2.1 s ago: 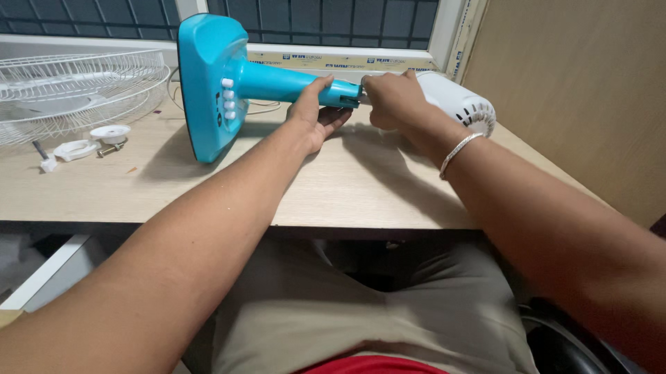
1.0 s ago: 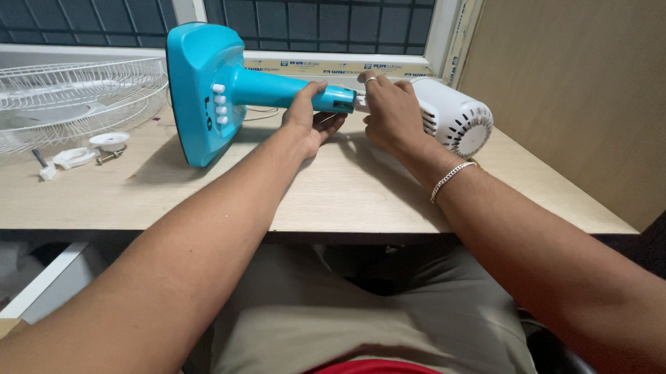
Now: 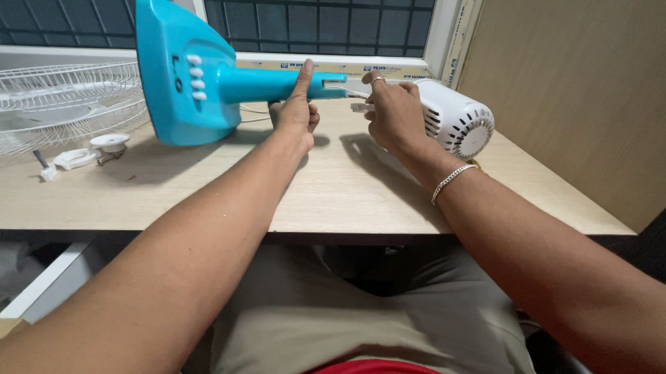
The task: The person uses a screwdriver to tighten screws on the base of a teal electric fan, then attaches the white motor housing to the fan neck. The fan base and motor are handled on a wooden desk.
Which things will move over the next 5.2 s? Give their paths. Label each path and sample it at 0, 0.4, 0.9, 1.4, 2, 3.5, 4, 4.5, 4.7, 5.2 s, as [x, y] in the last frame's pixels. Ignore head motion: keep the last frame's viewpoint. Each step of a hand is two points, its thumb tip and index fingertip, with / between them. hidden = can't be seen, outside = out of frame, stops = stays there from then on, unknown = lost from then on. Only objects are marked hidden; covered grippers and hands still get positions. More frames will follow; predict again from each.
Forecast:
teal fan base with neck: [221, 81] [202, 89] [208, 90] [215, 89] [247, 91] stops
white fan motor housing: [445, 115] [445, 115] [445, 116] [446, 116] [444, 116] [446, 117] [434, 121] [429, 125] [426, 126] [424, 133]
left hand: [310, 61]/[301, 92] [293, 59]/[290, 94] [275, 65]/[274, 106] [286, 69]/[267, 108] [318, 86]/[276, 117] [328, 77]/[335, 102] [333, 81]/[337, 106] [342, 90]/[339, 109] [342, 90]/[341, 110] [331, 81]/[340, 106]
right hand: [374, 113]/[365, 81] [373, 115]/[365, 82] [371, 116]/[364, 84] [371, 116]/[364, 85] [365, 112]/[368, 107] [376, 119]/[378, 54] [435, 67]/[457, 75] [428, 83]/[446, 114] [426, 84]/[447, 113] [374, 127]/[363, 93]

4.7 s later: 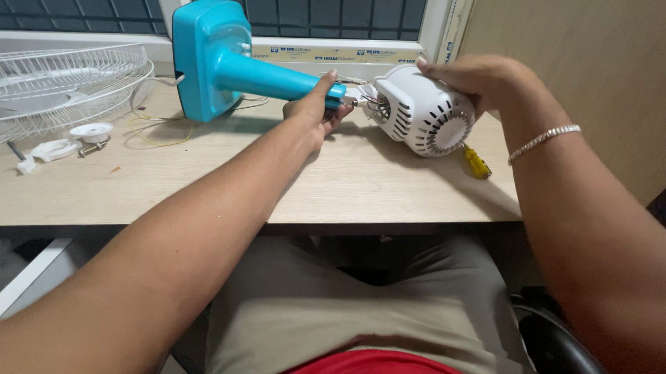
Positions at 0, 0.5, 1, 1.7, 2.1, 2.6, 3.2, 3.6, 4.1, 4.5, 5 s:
left hand: [335, 73]/[334, 94] [323, 64]/[333, 90] [322, 64]/[322, 82] [315, 55]/[314, 80] [317, 46]/[324, 79] [325, 53]/[322, 79] [332, 64]/[323, 83] [336, 67]/[329, 84] [337, 68]/[337, 85] [297, 56]/[314, 83] [308, 65]/[321, 88]
right hand: [421, 65]/[443, 96] [368, 111]/[357, 76] [369, 107]/[363, 78] [367, 107]/[360, 76] [371, 104]/[362, 75] [371, 103]/[365, 73] [368, 108]/[361, 80] [363, 111]/[358, 83] [361, 112]/[362, 60] [359, 112]/[359, 54] [362, 113]/[360, 46]

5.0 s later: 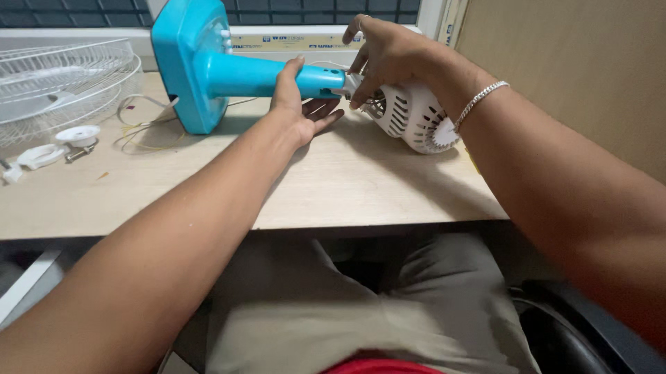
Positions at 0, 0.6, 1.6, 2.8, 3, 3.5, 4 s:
teal fan base with neck: [216, 74] [200, 100] [192, 103] [188, 98] [183, 96] [179, 97] [170, 100]
white fan motor housing: [414, 112] [416, 153] [416, 157] [416, 149] [415, 146] [412, 144] [410, 144]
left hand: [299, 58]/[314, 81] [292, 88]/[318, 111] [295, 92]/[310, 113] [299, 87]/[307, 112] [299, 86]/[307, 110] [296, 85]/[302, 103] [284, 83]/[289, 103]
right hand: [356, 107]/[352, 36] [357, 142]/[346, 64] [361, 142]/[369, 73] [359, 134]/[366, 59] [359, 133]/[365, 56] [359, 129]/[362, 59] [357, 128]/[359, 61]

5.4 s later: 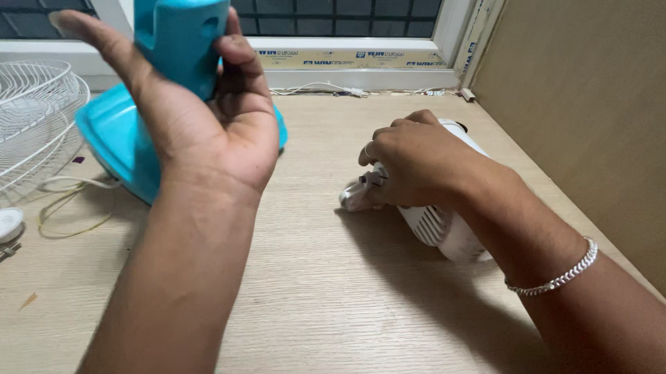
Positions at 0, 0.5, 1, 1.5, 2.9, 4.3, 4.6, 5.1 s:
teal fan base with neck: [185, 73] [181, 117] [202, 91] [184, 77] [159, 100] [185, 134] [187, 132] [188, 141]
white fan motor housing: [435, 208] [436, 210] [442, 214] [446, 218] [459, 203] [455, 213] [458, 215] [460, 218]
left hand: [39, 18]/[200, 8] outside/[249, 18] [240, 42]/[291, 61] [286, 92]/[302, 91] [306, 131]/[295, 112] [347, 152]/[326, 132] [346, 154]/[324, 132] [349, 158]/[328, 135]
right hand: [378, 201]/[363, 162] [368, 211]/[356, 172] [371, 209]/[354, 187] [379, 198]/[366, 167] [390, 174]/[388, 136] [387, 197]/[384, 130] stops

